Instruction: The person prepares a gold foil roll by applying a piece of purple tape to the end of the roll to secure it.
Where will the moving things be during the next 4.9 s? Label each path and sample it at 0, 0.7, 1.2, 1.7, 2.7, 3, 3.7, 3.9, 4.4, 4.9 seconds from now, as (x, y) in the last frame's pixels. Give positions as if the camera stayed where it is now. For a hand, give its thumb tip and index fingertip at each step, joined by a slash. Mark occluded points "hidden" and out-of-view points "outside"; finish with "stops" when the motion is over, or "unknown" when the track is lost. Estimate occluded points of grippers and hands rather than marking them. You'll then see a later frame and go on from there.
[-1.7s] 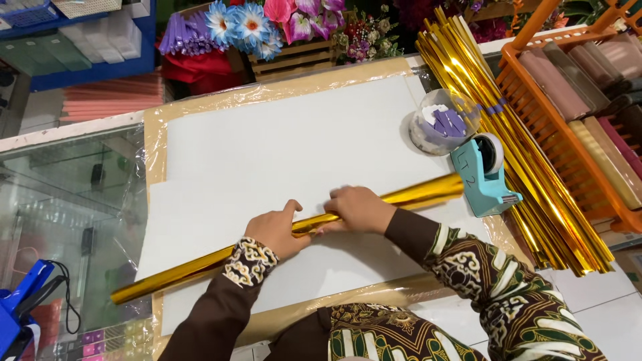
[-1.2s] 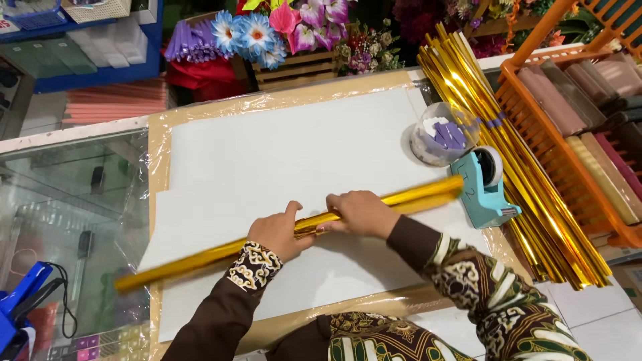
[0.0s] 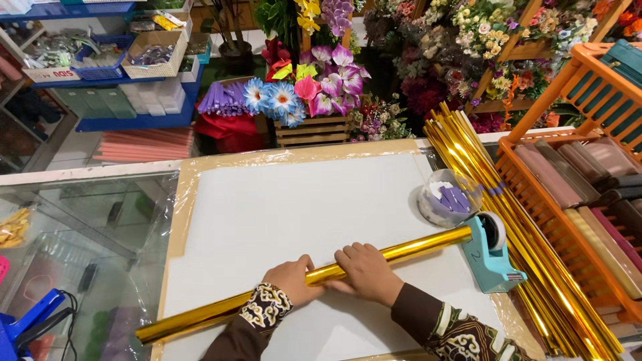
gold foil roll: (313, 277) (326, 283) (323, 276) (322, 282) (317, 288) (316, 284) (318, 277) (318, 281) (323, 281) (322, 245)
left hand: (326, 287)/(310, 275) (336, 292)/(315, 281) (327, 287)/(313, 273) (330, 293)/(320, 261) (326, 299)/(311, 283) (324, 292)/(308, 271) (321, 294)/(308, 278) (318, 290)/(309, 270) (313, 289)/(307, 280) (325, 272)/(292, 268)
right hand: (326, 285)/(347, 266) (339, 300)/(354, 286) (338, 293)/(350, 276) (339, 299)/(348, 274) (327, 285)/(349, 282) (325, 290)/(350, 284) (342, 283)/(344, 266) (339, 296)/(347, 282) (342, 298)/(347, 284) (342, 268)/(355, 262)

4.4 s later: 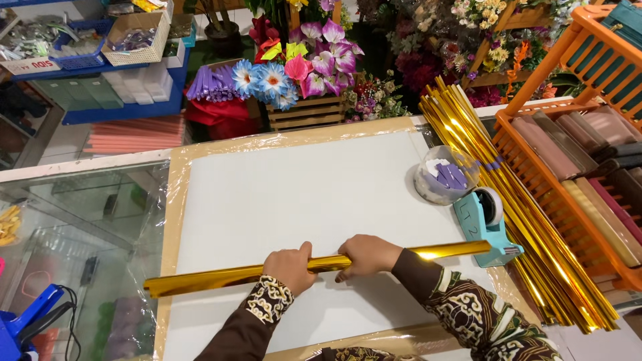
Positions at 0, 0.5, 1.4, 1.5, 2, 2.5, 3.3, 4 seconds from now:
gold foil roll: (321, 264) (318, 229) (194, 264) (199, 264) (200, 268) (197, 265) (197, 264) (195, 259)
left hand: (311, 272)/(304, 264) (322, 256)/(288, 253) (190, 239)/(199, 265) (190, 239)/(198, 264) (199, 242)/(201, 266) (197, 241)/(201, 265) (198, 238)/(199, 261) (194, 234)/(197, 262)
right hand: (340, 280)/(345, 266) (339, 250)/(352, 244) (385, 254)/(362, 253) (390, 256)/(365, 252) (375, 268)/(366, 272) (373, 271)/(364, 273) (378, 269)/(367, 268) (373, 277)/(368, 276)

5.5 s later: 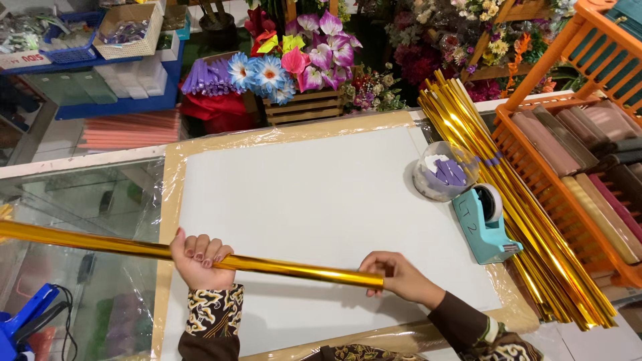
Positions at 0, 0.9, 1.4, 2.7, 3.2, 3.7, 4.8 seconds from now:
left hand: (183, 230)/(190, 257) (147, 257)/(193, 260) (139, 257)/(187, 262) (143, 256)/(188, 262) (145, 244)/(187, 255) (134, 255)/(179, 262) (145, 251)/(185, 254)
right hand: (365, 281)/(361, 274) (383, 267)/(367, 267) (363, 283)/(360, 278) (374, 271)/(372, 267) (371, 289)/(369, 278) (381, 288)/(383, 294) (370, 293)/(370, 284)

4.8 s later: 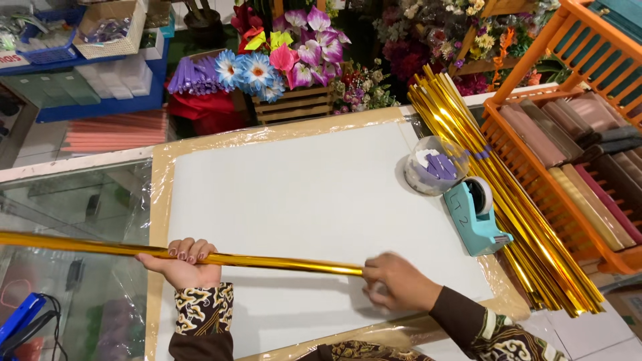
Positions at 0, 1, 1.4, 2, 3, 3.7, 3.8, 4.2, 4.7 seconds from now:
gold foil roll: (179, 255) (247, 259) (264, 283) (263, 286) (257, 282) (243, 283) (245, 283) (276, 284) (266, 276)
left hand: (135, 255)/(177, 256) (268, 254)/(246, 277) (287, 284)/(256, 292) (291, 285)/(259, 295) (287, 282)/(255, 293) (285, 278)/(252, 284) (287, 276)/(254, 283) (298, 281)/(265, 299) (295, 276)/(265, 287)
right hand: (365, 288)/(365, 280) (438, 204)/(420, 192) (433, 203)/(437, 193) (429, 206)/(429, 210) (422, 200)/(422, 204) (424, 206)/(417, 207) (423, 210)/(417, 209) (435, 198)/(435, 203) (436, 204)/(434, 201)

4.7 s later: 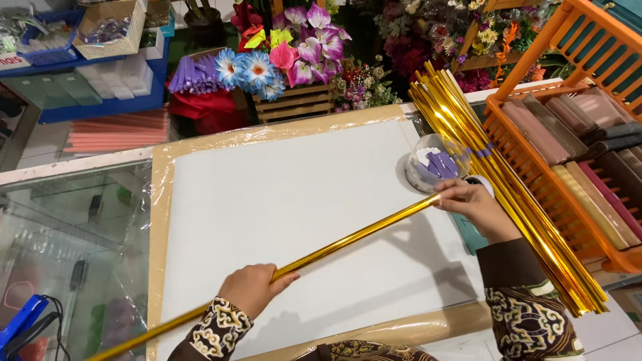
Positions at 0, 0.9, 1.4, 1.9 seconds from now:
gold foil roll: (266, 279) (286, 295) (141, 243) (219, 262)
left hand: (296, 278)/(266, 289) (300, 288)/(268, 310) (83, 206)/(128, 240) (159, 256)/(192, 265)
right hand: (437, 204)/(434, 201) (436, 195)/(435, 200) (414, 211)/(410, 210) (380, 266)/(390, 274)

